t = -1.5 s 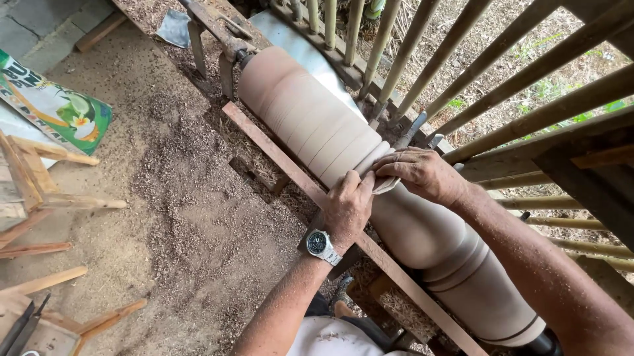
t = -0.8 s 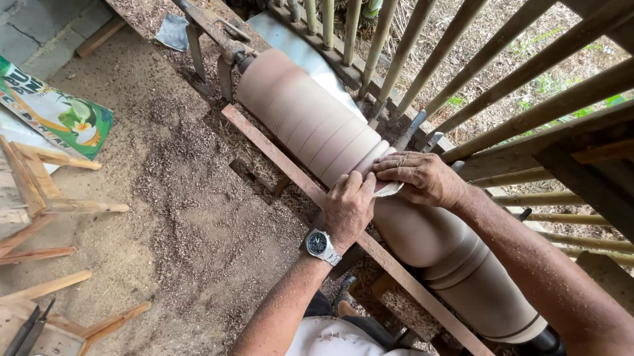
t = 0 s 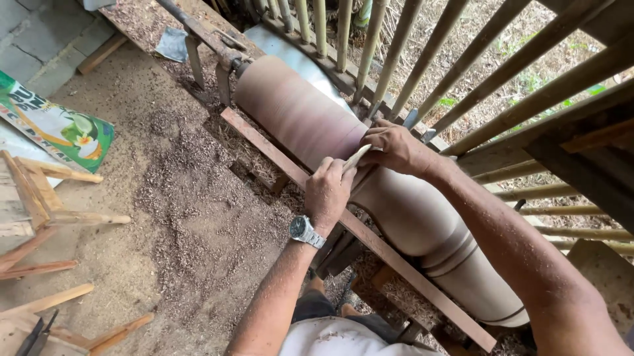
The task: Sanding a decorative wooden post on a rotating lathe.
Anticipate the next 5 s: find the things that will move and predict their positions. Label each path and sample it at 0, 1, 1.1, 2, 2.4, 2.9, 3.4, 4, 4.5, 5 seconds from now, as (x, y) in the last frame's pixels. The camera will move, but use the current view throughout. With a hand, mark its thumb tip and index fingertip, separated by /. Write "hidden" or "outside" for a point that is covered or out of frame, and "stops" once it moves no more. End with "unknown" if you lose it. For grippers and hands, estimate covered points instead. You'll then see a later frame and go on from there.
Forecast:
folded piece of sandpaper: (357, 157) (357, 152) (354, 152) (359, 146) (350, 148) (342, 146) (344, 138) (348, 145) (347, 144) (357, 153)
left hand: (353, 165)/(344, 168) (355, 162)/(346, 163) (352, 166)/(342, 166) (358, 155)/(346, 152) (349, 163)/(337, 161) (344, 161)/(331, 160) (346, 150)/(332, 150) (353, 158)/(338, 163) (350, 157)/(333, 163) (348, 154)/(348, 146)
right hand: (362, 165)/(365, 153) (362, 155)/(363, 147) (359, 158)/(360, 149) (365, 149)/(368, 139) (360, 154)/(358, 143) (354, 158)/(355, 145) (351, 152)/(351, 137) (358, 161)/(359, 146) (356, 160)/(363, 148) (359, 149)/(356, 144)

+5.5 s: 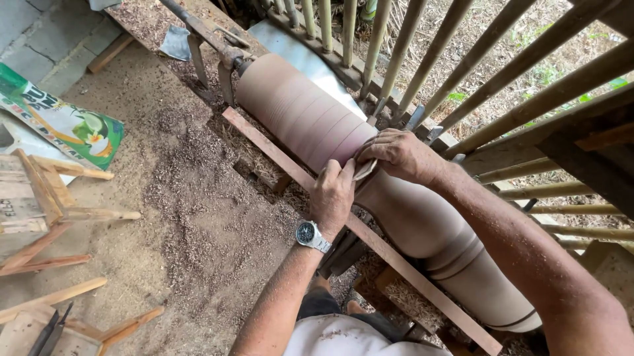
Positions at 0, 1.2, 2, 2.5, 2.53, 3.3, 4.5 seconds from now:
folded piece of sandpaper: (365, 169) (364, 164) (362, 174) (357, 171) (357, 171) (358, 179) (333, 153)
left hand: (350, 172)/(351, 159) (357, 164)/(356, 158) (348, 171)/(349, 160) (341, 175)/(343, 160) (341, 175)/(343, 159) (343, 180)/(343, 164) (336, 161)/(327, 160)
right hand: (380, 164)/(361, 157) (376, 160)/(364, 153) (368, 162)/(354, 156) (364, 165)/(346, 153) (364, 166)/(346, 153) (364, 172)/(347, 159) (344, 157)/(345, 143)

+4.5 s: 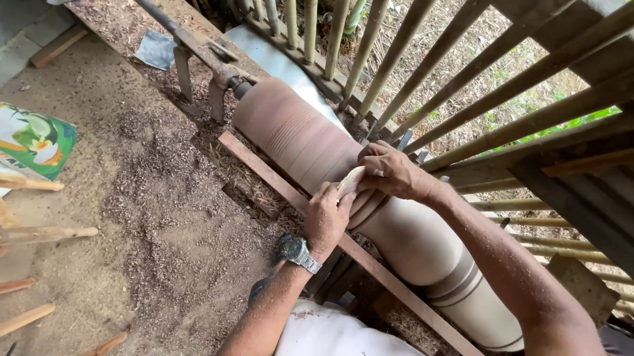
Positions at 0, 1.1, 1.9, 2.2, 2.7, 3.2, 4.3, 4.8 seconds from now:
folded piece of sandpaper: (350, 183) (353, 174) (353, 172) (354, 170) (352, 168) (355, 170) (363, 177) (369, 193)
right hand: (361, 188)/(363, 173) (359, 180)/(361, 165) (363, 173)/(377, 163) (365, 174)/(376, 161) (365, 178)/(374, 164) (366, 181)/(374, 170) (366, 180)/(363, 167) (376, 185)/(367, 176)

